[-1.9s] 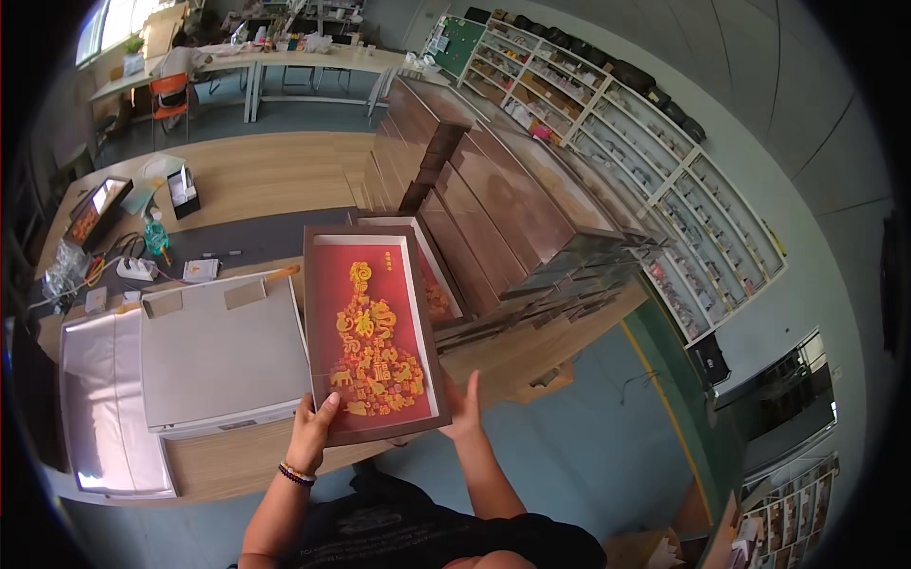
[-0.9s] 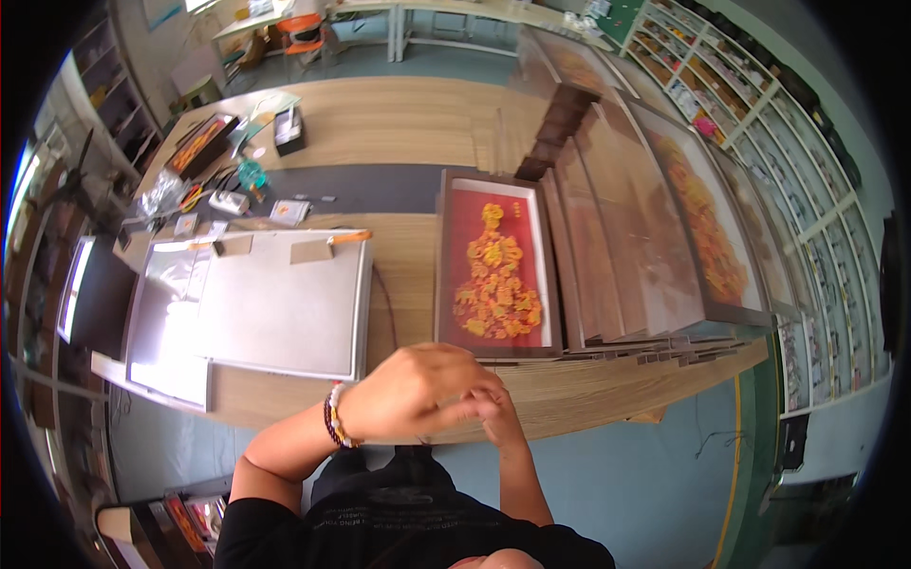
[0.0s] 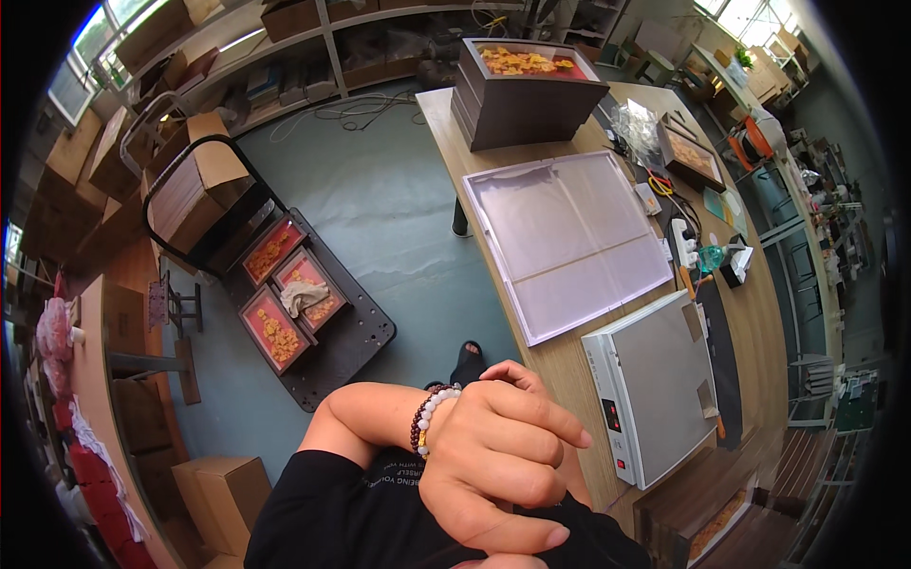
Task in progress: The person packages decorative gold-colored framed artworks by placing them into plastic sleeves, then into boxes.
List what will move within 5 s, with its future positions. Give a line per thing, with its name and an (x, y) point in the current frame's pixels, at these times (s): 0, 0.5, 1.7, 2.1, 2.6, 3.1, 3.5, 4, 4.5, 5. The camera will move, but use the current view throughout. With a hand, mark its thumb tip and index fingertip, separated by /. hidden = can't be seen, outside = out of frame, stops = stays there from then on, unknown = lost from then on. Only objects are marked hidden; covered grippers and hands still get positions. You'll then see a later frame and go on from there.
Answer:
red and gold artwork in brown frame: (530, 63) (530, 63) (545, 75) (650, 118) (588, 226) (586, 219) (579, 217) (572, 223) (567, 230) (570, 234)
small printed card: hidden hidden (650, 204) (650, 204) (650, 204) (650, 204) (641, 219) (650, 227) (630, 231) (657, 205)
left hand: (540, 517)/(553, 519) (473, 261)/(459, 265) (537, 41)/(552, 33) (567, 88)/(586, 73) (569, 186)/(599, 144) (560, 238)/(593, 231) (564, 233)/(586, 230) (552, 236)/(579, 232) (540, 235)/(577, 231) (550, 234)/(571, 226)
right hand: (491, 385)/(480, 380) (517, 182)/(490, 177) (567, 125)/(561, 139) (658, 156)/(663, 173) (567, 236)/(592, 235) (642, 222)/(642, 232) (637, 234)/(635, 248) (659, 243)/(655, 242) (582, 267)/(575, 264) (624, 271)/(639, 270)

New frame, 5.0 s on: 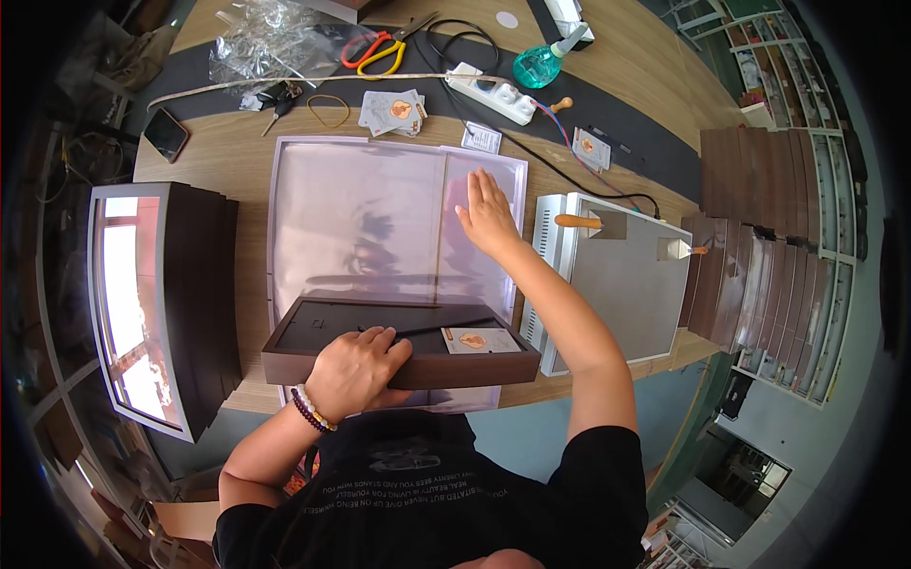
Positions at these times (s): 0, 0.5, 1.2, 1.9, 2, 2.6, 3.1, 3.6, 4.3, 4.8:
red and gold artwork in brown frame: (401, 346) (402, 338) (404, 325) (404, 315) (404, 315) (404, 302) (406, 303) (411, 298) stops
clear plastic wrapping sheet: (394, 245) (396, 239) (395, 228) (394, 258) (397, 266) (403, 292) (399, 327) (402, 325) (412, 339) (419, 335)
left hand: (402, 394)/(396, 352) (407, 383)/(387, 349) (403, 330)/(405, 261) (285, 252)/(283, 250) (268, 267)/(274, 260) (383, 350)/(386, 301) (392, 353)/(400, 306) (396, 346)/(406, 299) (408, 342)/(412, 291) (411, 379)/(404, 301)
right hand: (459, 208)/(469, 178) (473, 196)/(472, 170) (445, 220)/(448, 210) (483, 301)/(473, 284) (499, 291)/(495, 282) (484, 337)/(491, 308) (417, 400)/(445, 373) (444, 386)/(437, 358) (475, 355)/(477, 350) (521, 335)/(527, 340)

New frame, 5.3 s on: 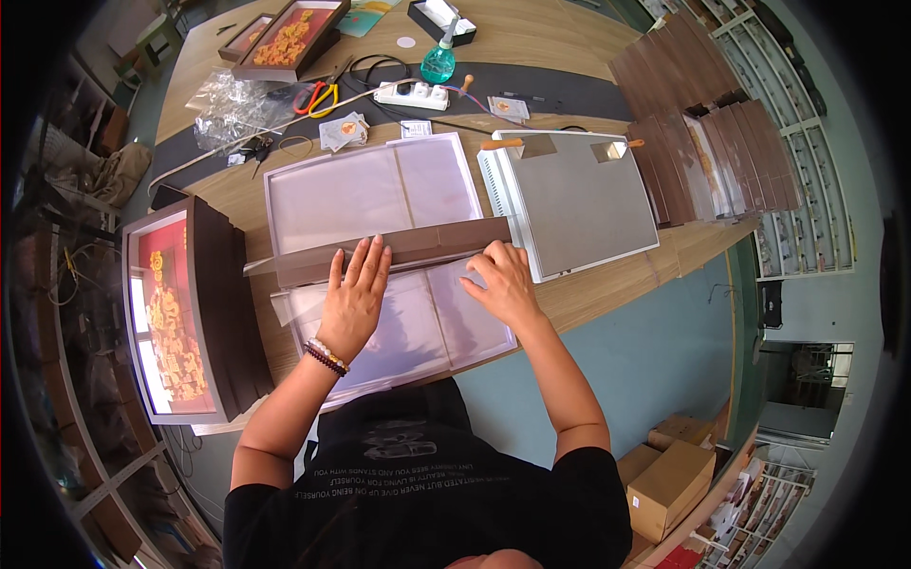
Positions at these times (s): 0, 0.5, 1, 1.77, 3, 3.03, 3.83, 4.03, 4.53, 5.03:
left hand: (371, 287)/(384, 248) (376, 286)/(385, 252) (361, 278)/(374, 256) (387, 258)/(375, 220) (383, 249)/(377, 233) (384, 249)/(377, 233) (381, 258)/(382, 244) (379, 258)/(380, 244) (394, 255)/(392, 242) (402, 253)/(397, 241)
right hand: (468, 279)/(472, 267) (464, 260)/(472, 260) (455, 242)/(463, 241) (456, 237)/(462, 235) (460, 242)/(462, 218) (456, 244)/(458, 219) (523, 230)/(526, 214) (550, 226)/(549, 214) (507, 221)/(510, 233) (511, 219)/(514, 223)

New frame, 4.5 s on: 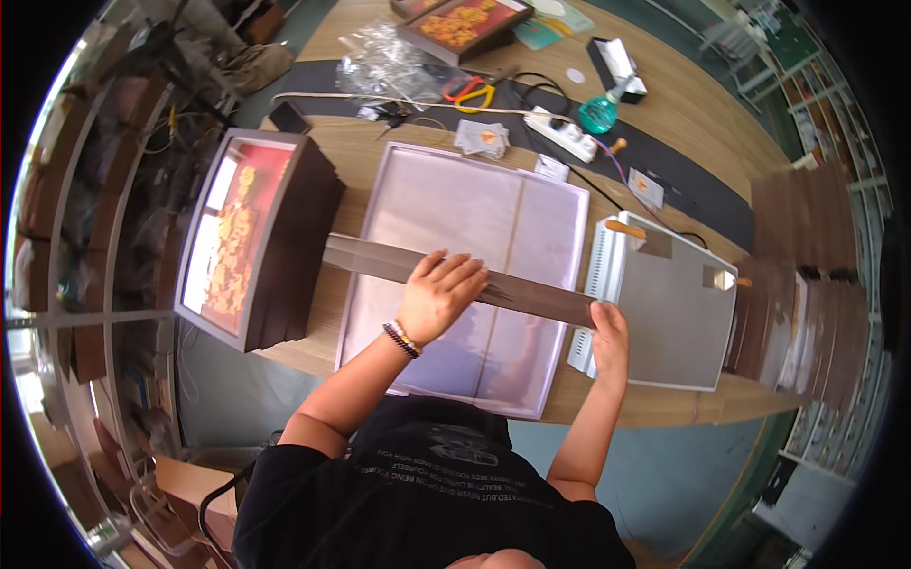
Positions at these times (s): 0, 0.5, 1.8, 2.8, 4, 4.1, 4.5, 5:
metal sealing iron with wooden handle: (648, 240) (648, 240) (648, 240) (650, 238) (638, 326) (637, 325) (639, 325) (648, 318)
left hand: (474, 285)/(479, 272) (482, 287)/(483, 274) (473, 281)/(477, 270) (446, 268)/(446, 259) (443, 263)/(443, 257) stops
right hand: (592, 302)/(589, 314) (597, 302)/(598, 307) (530, 302)/(532, 290) (602, 235)/(617, 220) (620, 361)/(636, 352) (620, 361)/(635, 352) (622, 361)/(638, 352) (626, 361)/(643, 345)

